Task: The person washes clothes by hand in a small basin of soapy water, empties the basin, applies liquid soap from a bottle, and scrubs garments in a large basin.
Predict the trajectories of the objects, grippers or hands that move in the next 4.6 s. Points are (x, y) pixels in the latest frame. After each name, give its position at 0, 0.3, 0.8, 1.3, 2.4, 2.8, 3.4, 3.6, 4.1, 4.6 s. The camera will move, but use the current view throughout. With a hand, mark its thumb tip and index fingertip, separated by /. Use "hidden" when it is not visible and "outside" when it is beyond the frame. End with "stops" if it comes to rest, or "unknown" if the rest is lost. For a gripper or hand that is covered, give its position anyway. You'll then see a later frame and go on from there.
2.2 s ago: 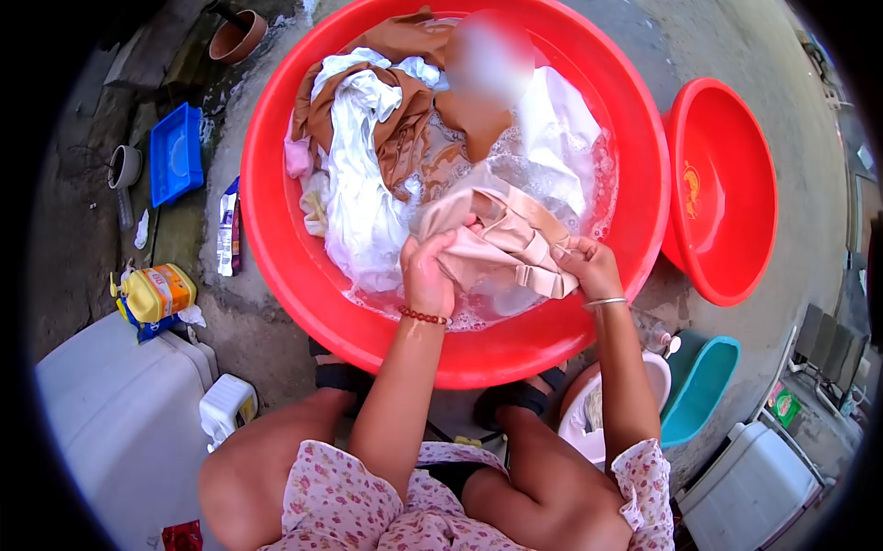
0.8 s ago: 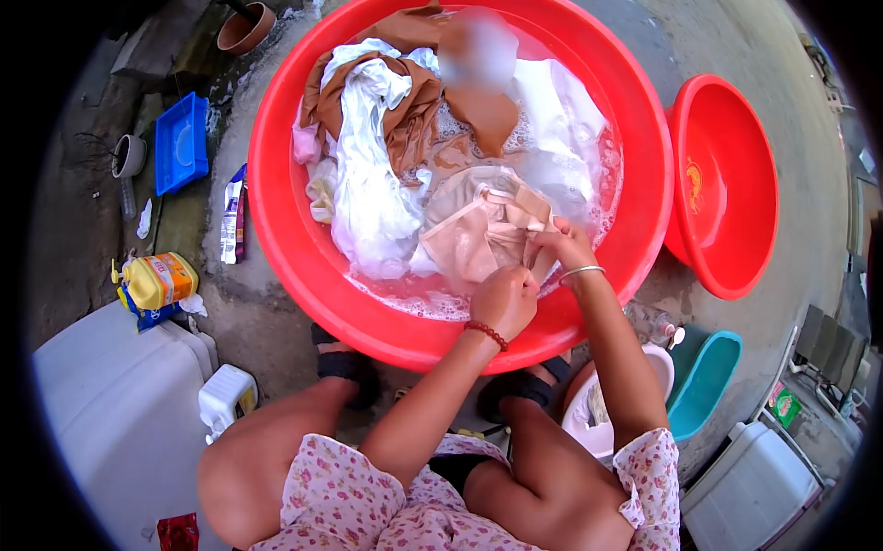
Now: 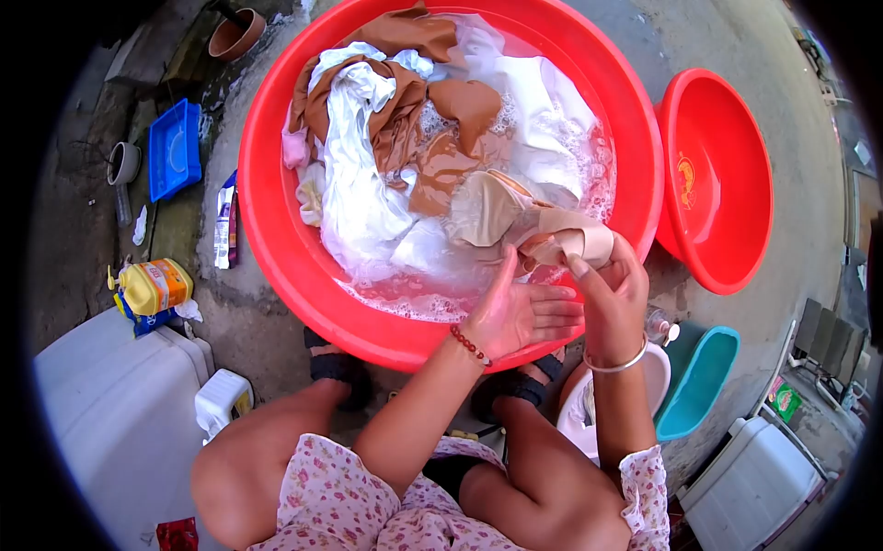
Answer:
beige bra: (517, 220) (507, 252) (479, 235) (482, 236) (470, 231) (458, 226) (480, 241) (474, 239) stops
left hand: (515, 252)/(558, 278) (446, 202)/(536, 178) (469, 216)/(497, 195) (482, 233)/(501, 212) (489, 234)/(516, 214) (482, 242)/(508, 218) (490, 232)/(505, 232) (483, 231)/(501, 232) (491, 252)/(512, 246) (499, 253)/(514, 258)
right hand: (576, 265)/(579, 235) (581, 412)/(575, 398) (654, 335)/(668, 323) (683, 333)/(661, 340) (547, 315)/(543, 276) (481, 303)/(501, 243) (576, 242)/(518, 238) (539, 250)/(507, 248) (484, 293)/(493, 286) (489, 275)/(502, 286)

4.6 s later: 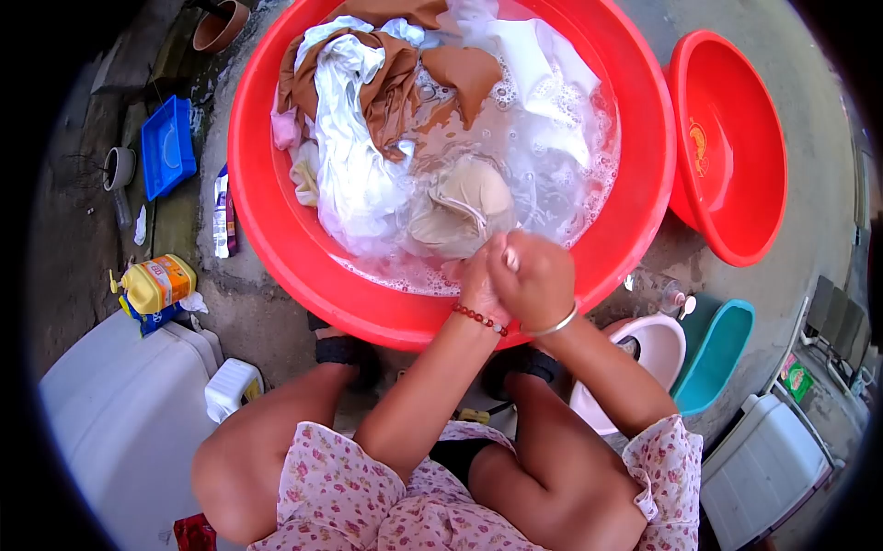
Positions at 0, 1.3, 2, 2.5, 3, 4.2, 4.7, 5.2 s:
beige bra: (469, 211) (476, 215) (465, 195) (470, 199) (484, 212) (485, 215) (491, 218) (423, 172)
left hand: (503, 223)/(519, 228) (502, 237)/(516, 239) (515, 208)/(512, 193) (505, 222)/(519, 221) (509, 225)/(516, 224) (512, 230)/(524, 224) (515, 233)/(524, 232) (460, 192)/(463, 195)
right hand: (492, 247)/(507, 258) (501, 256)/(512, 265) (532, 233)/(510, 238) (492, 244)/(511, 254) (510, 248)/(524, 271) (503, 260)/(521, 283) (518, 246)/(529, 266) (508, 198)/(520, 212)

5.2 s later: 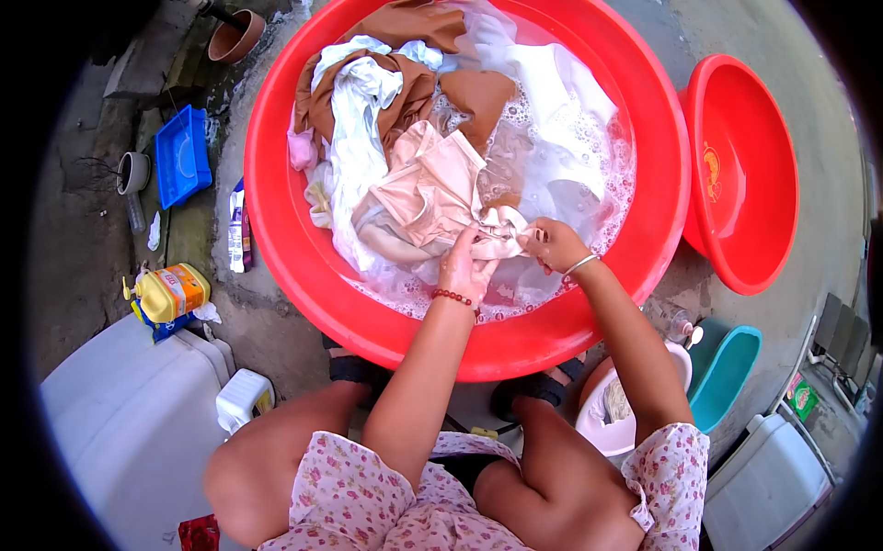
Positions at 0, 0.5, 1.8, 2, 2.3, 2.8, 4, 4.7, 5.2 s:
beige bra: (439, 200) (453, 193) (466, 207) (468, 205) (477, 208) (493, 224) (488, 218) (492, 220) (474, 224)
left hand: (476, 222)/(478, 223) (505, 213)/(526, 218) (506, 233)/(521, 211) (490, 234)/(513, 208) (499, 235)/(518, 212) (519, 239)/(539, 222) (503, 219)/(512, 215) (522, 233)/(533, 242) (492, 229)/(493, 228)
right hand: (522, 228)/(534, 241) (502, 234)/(513, 249) (512, 235)/(512, 211) (510, 248)/(502, 222) (513, 252)/(508, 220) (528, 233)/(533, 205) (535, 209)/(546, 232) (518, 248)/(524, 264) (538, 228)/(550, 242)

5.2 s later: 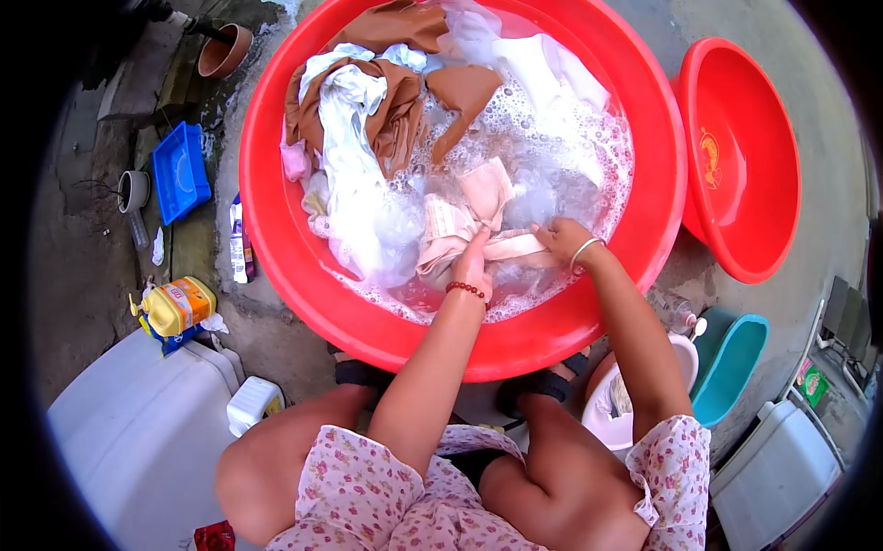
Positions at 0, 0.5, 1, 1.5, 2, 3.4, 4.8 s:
beige bra: (469, 223) (481, 231) (486, 239) (485, 251) (484, 246) (493, 247) (516, 292)
left hand: (487, 227)/(489, 226) (515, 248)/(533, 232) (505, 246)/(528, 217) (517, 259)/(539, 233) (500, 266)/(520, 229) (501, 240)/(513, 274) (514, 261)/(515, 206)
right hand: (533, 224)/(547, 237) (503, 272)/(516, 273) (506, 259)/(510, 226) (527, 251)/(530, 208) (494, 294)/(508, 243) (606, 257)/(584, 236) (523, 332)/(510, 278)

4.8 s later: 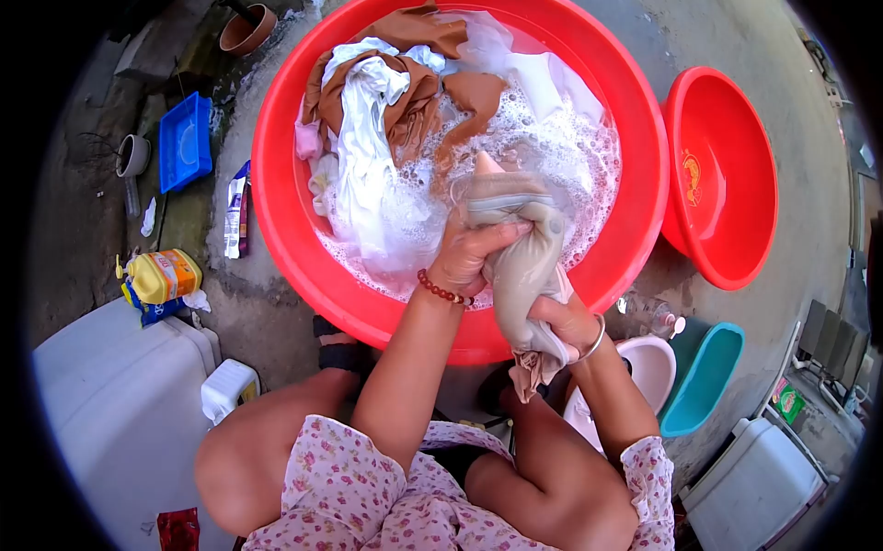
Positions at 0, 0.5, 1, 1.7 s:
beige bra: (521, 262) (509, 244) (698, 337) (637, 413)
small white garment: (577, 205) (577, 205) (577, 205) (508, 252)
left hand: (523, 230)/(524, 186) (516, 234)/(499, 215) (476, 226)/(464, 211) (435, 231)/(453, 226)
right hand: (528, 297)/(512, 256) (493, 297)/(504, 272) (695, 380)/(692, 335) (637, 427)/(639, 424)

